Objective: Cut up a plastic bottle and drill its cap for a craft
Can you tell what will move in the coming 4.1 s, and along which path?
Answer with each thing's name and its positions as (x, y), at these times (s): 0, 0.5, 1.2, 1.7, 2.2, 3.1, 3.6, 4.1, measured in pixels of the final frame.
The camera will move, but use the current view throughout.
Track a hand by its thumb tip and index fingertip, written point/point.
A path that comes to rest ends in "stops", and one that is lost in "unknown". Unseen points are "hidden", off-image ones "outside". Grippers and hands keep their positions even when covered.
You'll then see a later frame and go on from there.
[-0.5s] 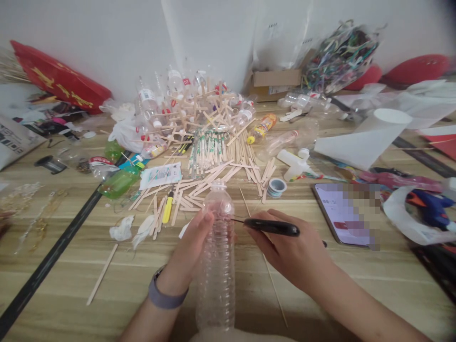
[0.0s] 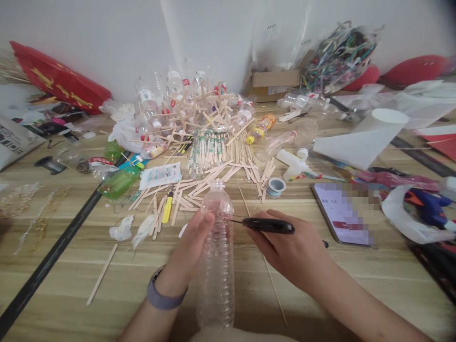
black-handled scissors: (264, 225) (260, 220) (254, 218) (255, 228) (251, 245) (256, 224) (255, 225) (265, 234)
left hand: (209, 210)/(224, 208) (218, 216)/(220, 202) (219, 216)/(216, 200) (219, 217)/(216, 201) unknown
right hand: (249, 223)/(251, 229) (249, 221)/(251, 227) (243, 225)/(247, 241) (242, 227)/(247, 249) (248, 230)/(245, 238) (246, 231)/(249, 249) (247, 233)/(247, 246) (262, 230)/(257, 231)

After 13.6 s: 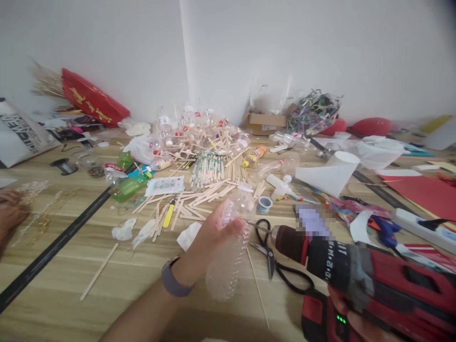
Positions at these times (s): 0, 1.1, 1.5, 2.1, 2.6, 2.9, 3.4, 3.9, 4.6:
clear ribbed plastic bottle: (230, 247) (218, 252) (221, 252) (222, 254) (213, 251) (216, 253) (220, 254) (216, 256) (221, 245)
black-handled scissors: (276, 258) (276, 258) (276, 258) (276, 258) (261, 248) (266, 235) (261, 231) (256, 231) (255, 233)
red and black cordless drill: hidden hidden outside (343, 259) stops
left hand: (244, 218)/(243, 200) (213, 208)/(227, 215) (218, 211)/(230, 219) (215, 213)/(225, 213) (209, 222)/(220, 210) (213, 225)/(221, 212) (220, 227)/(226, 212) (221, 227)/(225, 212) (226, 236)/(219, 208)

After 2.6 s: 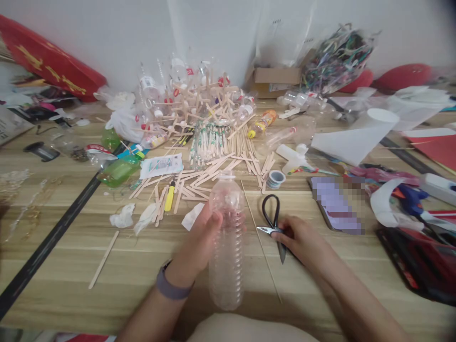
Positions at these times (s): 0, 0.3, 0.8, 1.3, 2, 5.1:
clear ribbed plastic bottle: (227, 242) (230, 244) (236, 247) (231, 248) (237, 236) (240, 239)
black-handled scissors: (276, 228) (297, 223) (293, 221) (285, 221) (282, 222) (291, 223)
left hand: (220, 210)/(229, 192) (225, 215)/(231, 194) (235, 218)/(237, 194) (236, 215)/(235, 194) (243, 228)/(229, 191) (238, 230)/(226, 195)
right hand: (274, 228)/(282, 233) (284, 228)/(284, 237) (268, 224)/(275, 225) (262, 224)/(274, 226) (253, 221)/(274, 241) (259, 224)/(273, 236)

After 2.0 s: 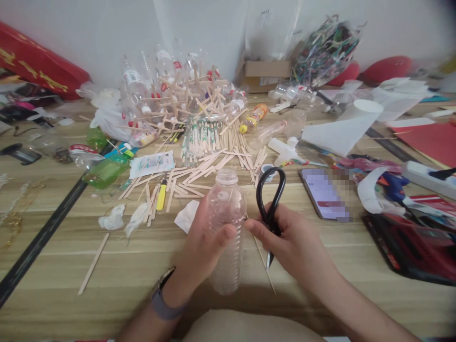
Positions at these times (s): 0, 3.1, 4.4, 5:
black-handled scissors: (270, 214) (280, 214) (272, 229) (268, 228)
left hand: (232, 222)/(219, 186) (227, 224)/(216, 190) (232, 235)/(218, 192) (242, 241)/(215, 194)
right hand: (242, 215)/(263, 233) (248, 217)/(262, 228) (246, 225)/(262, 243) (245, 226)/(266, 245)

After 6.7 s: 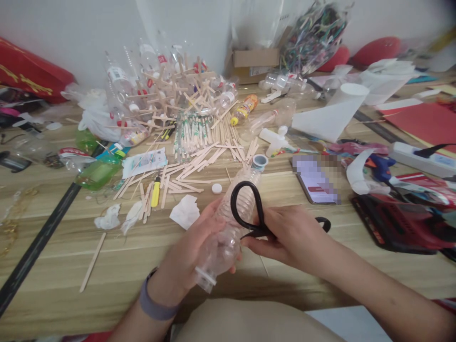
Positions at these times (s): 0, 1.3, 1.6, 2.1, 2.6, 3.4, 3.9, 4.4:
clear ribbed plastic bottle: (229, 228) (229, 221) (228, 218) (229, 217) (229, 217) (221, 210) (219, 207) (208, 202)
left hand: (225, 217)/(232, 199) (225, 216)/(226, 193) (222, 213)/(222, 191) (221, 216)/(223, 191) (226, 216)/(222, 191) (229, 242)/(223, 195) (235, 248)/(218, 192) (238, 254)/(215, 200)
right hand: (242, 234)/(255, 232) (240, 233)/(258, 241) (238, 233)/(251, 239) (239, 232)/(249, 241) (244, 233)/(258, 239) (240, 235)/(254, 239) (243, 236)/(261, 244) (242, 235)/(253, 246)

